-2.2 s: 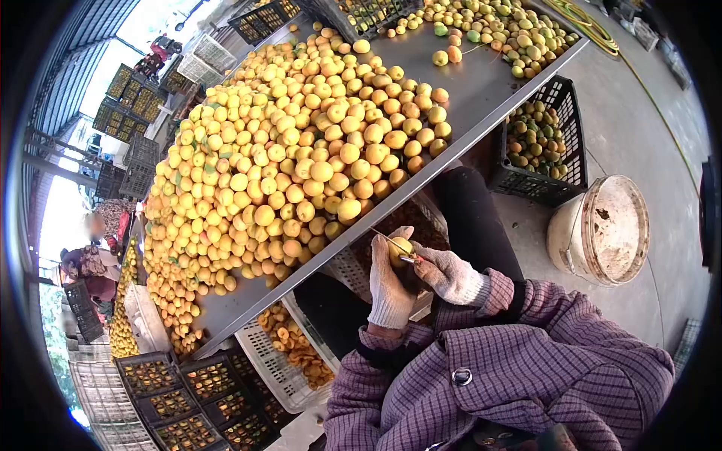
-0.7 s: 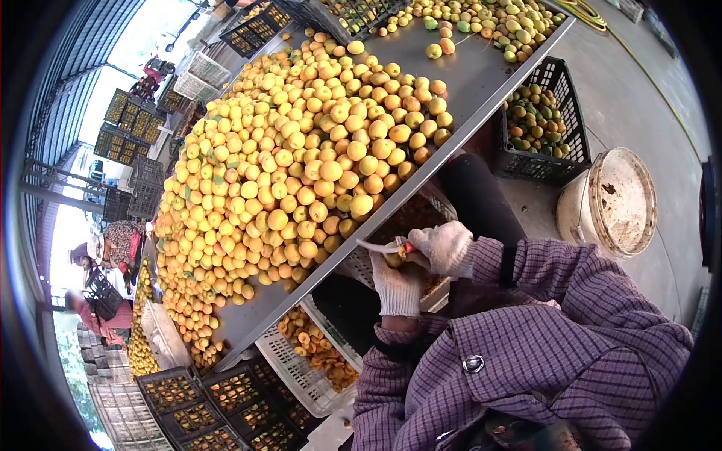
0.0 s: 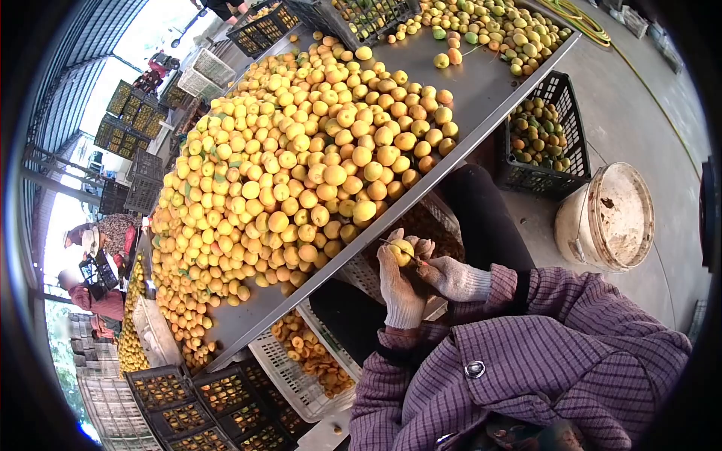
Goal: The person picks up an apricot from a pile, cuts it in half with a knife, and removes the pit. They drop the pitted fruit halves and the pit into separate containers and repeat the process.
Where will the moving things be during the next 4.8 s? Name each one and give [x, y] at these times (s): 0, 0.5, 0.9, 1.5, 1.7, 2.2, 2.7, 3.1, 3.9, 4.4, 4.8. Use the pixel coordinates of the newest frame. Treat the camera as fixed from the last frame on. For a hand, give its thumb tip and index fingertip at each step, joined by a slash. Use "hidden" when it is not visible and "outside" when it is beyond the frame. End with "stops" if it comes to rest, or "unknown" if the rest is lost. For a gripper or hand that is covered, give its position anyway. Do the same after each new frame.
red-handled curved knife: [408, 256] [407, 249] [407, 246] [412, 244] [414, 246] [415, 250] [415, 247] [415, 243] [414, 243] [420, 229] [412, 254]
yellow apricot: [400, 253] [401, 246] [399, 244] [404, 243] [407, 244] [407, 251] [406, 244] [410, 242] [410, 246] [398, 257] [417, 265]
left hand: [379, 250]/[403, 232] [391, 247]/[405, 234] [395, 244]/[410, 238] [402, 249]/[413, 234] [409, 251]/[418, 239] [401, 250]/[416, 243] [404, 244]/[413, 238] [403, 242]/[418, 238] [394, 244]/[420, 240] [378, 256]/[408, 236] [417, 263]/[430, 248]
right hand: [417, 271]/[418, 279] [416, 268]/[414, 267] [413, 260]/[414, 270] [416, 258]/[416, 266] [422, 254]/[424, 266] [424, 260]/[427, 272] [423, 259]/[423, 273] [421, 251]/[425, 267] [415, 261]/[418, 244] [424, 268]/[426, 228] [429, 283]/[423, 247]

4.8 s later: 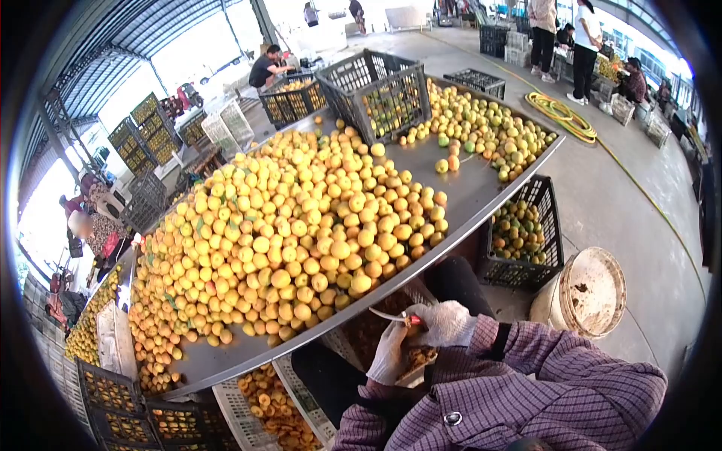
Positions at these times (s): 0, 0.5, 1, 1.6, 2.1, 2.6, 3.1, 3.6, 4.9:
red-handled curved knife: [400, 319] [392, 341] [378, 335] [388, 343] [385, 341] [371, 331] [412, 279] [306, 338] [409, 293]
yellow apricot: [404, 328] hidden hidden hidden hidden hidden [386, 333] [383, 335] hidden
left hand: [406, 324]/[416, 315] [401, 332]/[413, 321] [376, 324]/[399, 318] [386, 323]/[408, 316] [384, 321]/[407, 318] [367, 329]/[385, 319] [365, 322]/[395, 317] [362, 333]/[378, 321] [413, 324]/[414, 318]
right hand: [413, 343]/[410, 315] [411, 350]/[404, 322] [390, 347]/[393, 328] [404, 349]/[398, 324] [397, 348]/[398, 326] [381, 342]/[386, 328] [411, 291]/[397, 307] [303, 354]/[295, 338] [392, 304]/[393, 320]

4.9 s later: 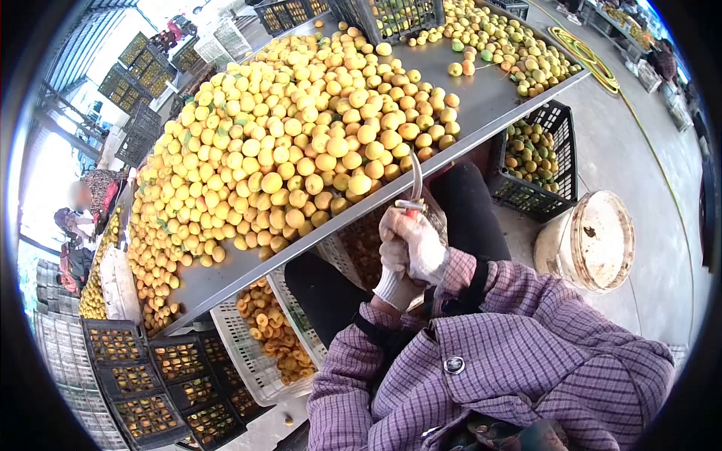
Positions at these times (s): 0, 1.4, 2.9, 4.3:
red-handled curved knife: [415, 194] [407, 217] [403, 220] [396, 231]
yellow apricot: [360, 184] [362, 183] [395, 233] [394, 242]
left hand: [416, 235]/[418, 229] [371, 185]/[344, 190] [398, 247]/[396, 212] [384, 234]/[401, 227]
right hand: [394, 206]/[394, 226] [413, 228]/[414, 225] [417, 238]/[410, 244] [403, 248]/[404, 244]

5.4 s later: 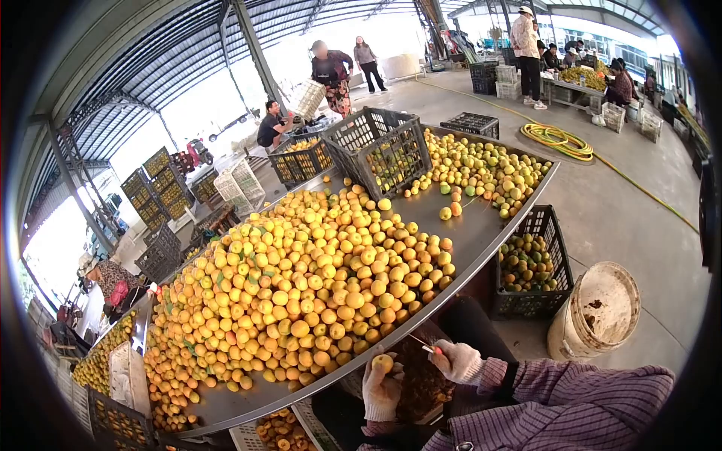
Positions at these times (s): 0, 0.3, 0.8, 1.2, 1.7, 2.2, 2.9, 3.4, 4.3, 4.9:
red-handled curved knife: [428, 346] [425, 347] [419, 371] [417, 368] [416, 367] [412, 362] [416, 364] stops
yellow apricot: [382, 363] [385, 362] [396, 366] [398, 368] [401, 366] [401, 366] stops
left hand: [380, 364]/[381, 350] [378, 364]/[384, 348] [385, 367]/[400, 347] [389, 368]/[406, 349] [399, 366]/[408, 350] [400, 364]/[410, 352] [395, 363]/[415, 354] [396, 364]/[412, 351] [405, 363]/[414, 354] [396, 364]/[416, 357]
right hand: [430, 358]/[434, 355] [430, 359]/[424, 360] [426, 373]/[426, 381] [423, 379]/[426, 387] [421, 376]/[423, 382] [422, 372]/[425, 377] [423, 378]/[429, 379] [425, 378]/[429, 383] [425, 374]/[431, 383] [421, 376]/[424, 377]

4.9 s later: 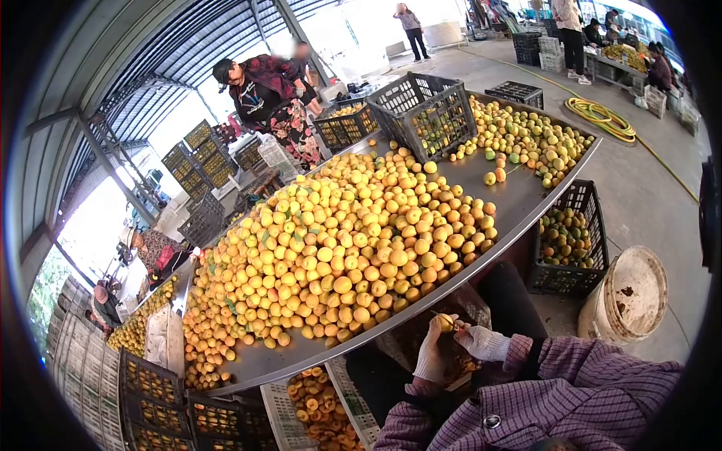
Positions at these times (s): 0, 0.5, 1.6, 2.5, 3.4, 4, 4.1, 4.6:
red-handled curved knife: [455, 325] [456, 325] [452, 324] [454, 326] [453, 328] [450, 330] [449, 328] [469, 303]
left hand: [434, 321]/[454, 317] [443, 322]/[457, 315] [433, 319]/[450, 312] [433, 319]/[449, 316] [431, 321]/[447, 313] [428, 320]/[447, 315] [428, 320]/[452, 314] [423, 318]/[443, 306]
right hand: [456, 337]/[459, 340] [461, 333]/[464, 342] [458, 338]/[463, 344] [456, 336]/[458, 343] [456, 337]/[459, 341] [455, 342]/[462, 343] [452, 339]/[457, 333] [463, 323]/[467, 318]

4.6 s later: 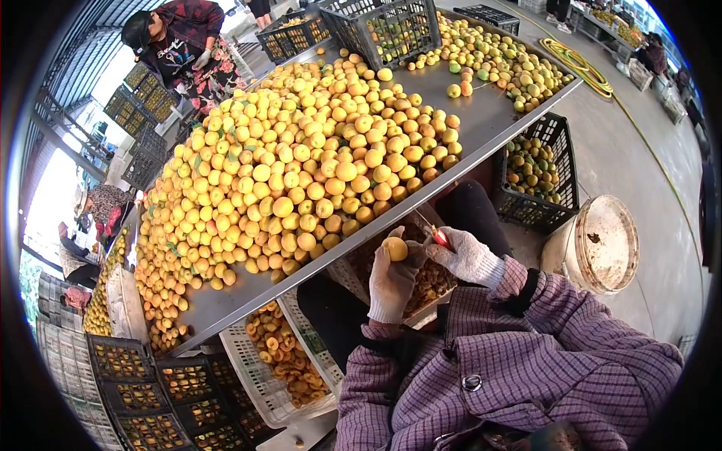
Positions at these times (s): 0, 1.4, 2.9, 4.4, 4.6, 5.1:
red-handled curved knife: [433, 230] [407, 266] [397, 269] [393, 262] [392, 268] [377, 247]
yellow apricot: [394, 249] hidden hidden [408, 269] hidden hidden
left hand: [379, 248]/[402, 232] [428, 262]/[432, 251] [393, 248]/[412, 246] [393, 253]/[408, 247] [395, 249]/[413, 246] [369, 259]/[388, 253]
right hand: [427, 254]/[431, 247] [426, 281]/[420, 250] [406, 280]/[403, 251] [401, 287]/[406, 249] [402, 283]/[407, 253] [379, 261]/[388, 253]

